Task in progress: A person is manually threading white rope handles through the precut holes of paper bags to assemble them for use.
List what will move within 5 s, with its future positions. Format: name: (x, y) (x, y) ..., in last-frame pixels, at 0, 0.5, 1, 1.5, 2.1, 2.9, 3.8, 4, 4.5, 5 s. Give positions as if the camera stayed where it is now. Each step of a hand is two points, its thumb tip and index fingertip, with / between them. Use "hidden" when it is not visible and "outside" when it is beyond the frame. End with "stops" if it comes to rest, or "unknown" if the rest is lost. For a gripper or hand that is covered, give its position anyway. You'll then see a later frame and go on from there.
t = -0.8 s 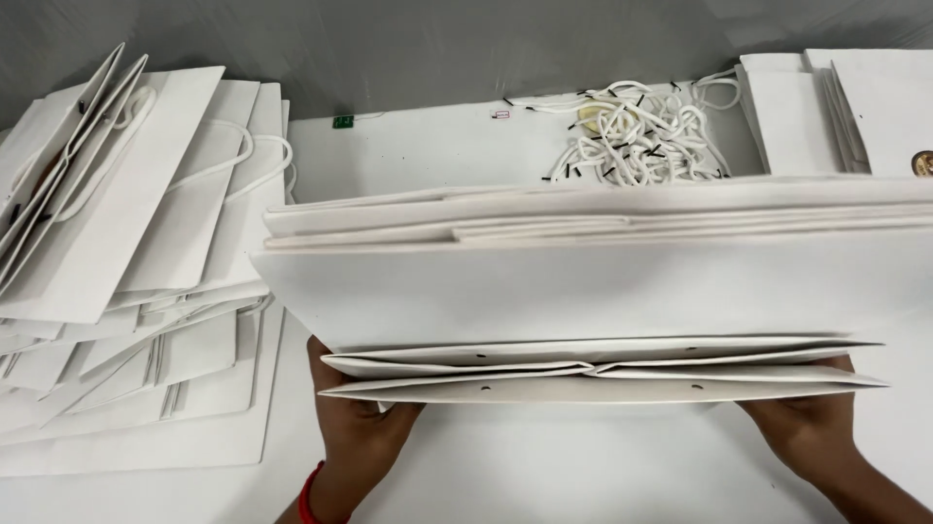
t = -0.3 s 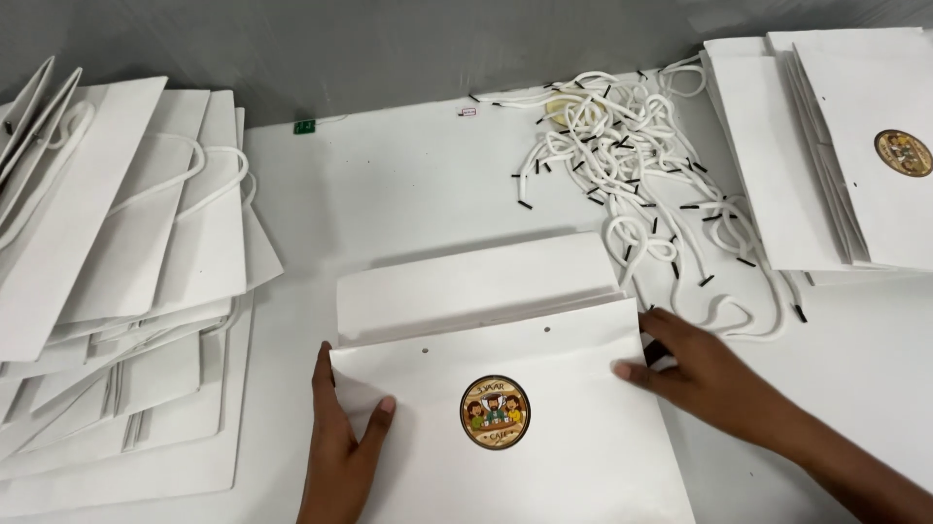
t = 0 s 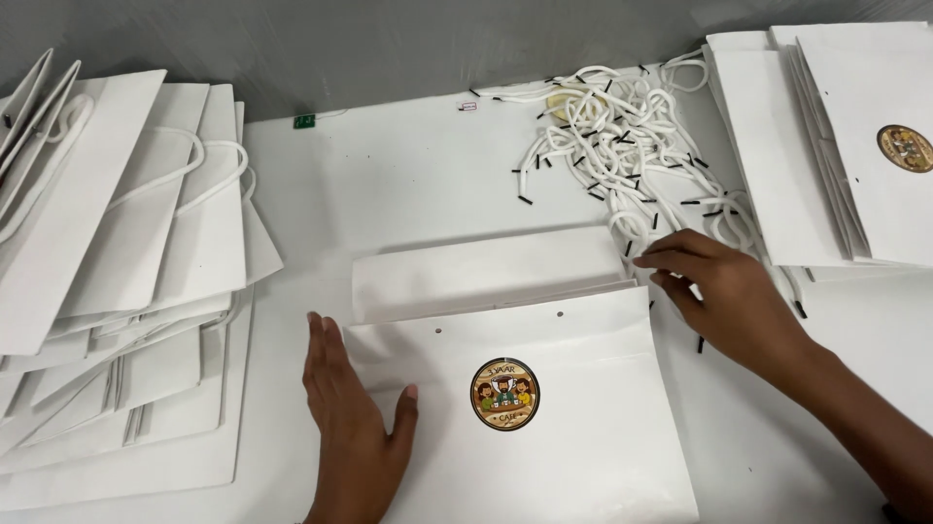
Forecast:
white rope handle with black tips: hidden (688, 283) (618, 344) (612, 392) (613, 360) (575, 341) (578, 334) (571, 331) (629, 362) (624, 346)
left hand: (412, 390)/(333, 328) (552, 372)/(553, 308) (535, 346)/(543, 311) (534, 342)/(539, 311) (528, 344)/(537, 318) (519, 361)/(542, 325) (517, 362)/(543, 324) (519, 362)/(542, 324) (579, 408)/(594, 345) (531, 404)/(541, 347)
right hand: (660, 284)/(642, 263) (690, 255)/(674, 236) (618, 339)/(591, 324) (576, 337)/(558, 322) (569, 349)/(558, 334) (568, 342)/(554, 322) (577, 347)/(586, 330) (590, 369)/(566, 340) (604, 371)/(612, 351) (717, 264)/(682, 260)

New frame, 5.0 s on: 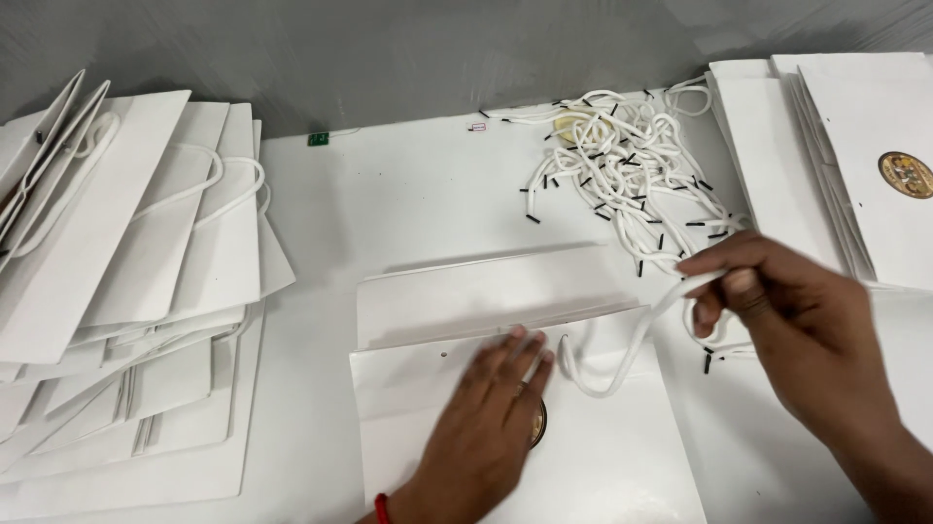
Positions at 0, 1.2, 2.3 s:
white rope handle with black tips: (627, 361) (567, 371) (521, 439)
left hand: (533, 416)/(544, 359) (441, 378)/(450, 343) (451, 375)/(452, 368)
right hand: (720, 280)/(685, 277) (469, 390)/(447, 372) (468, 361)/(457, 358)

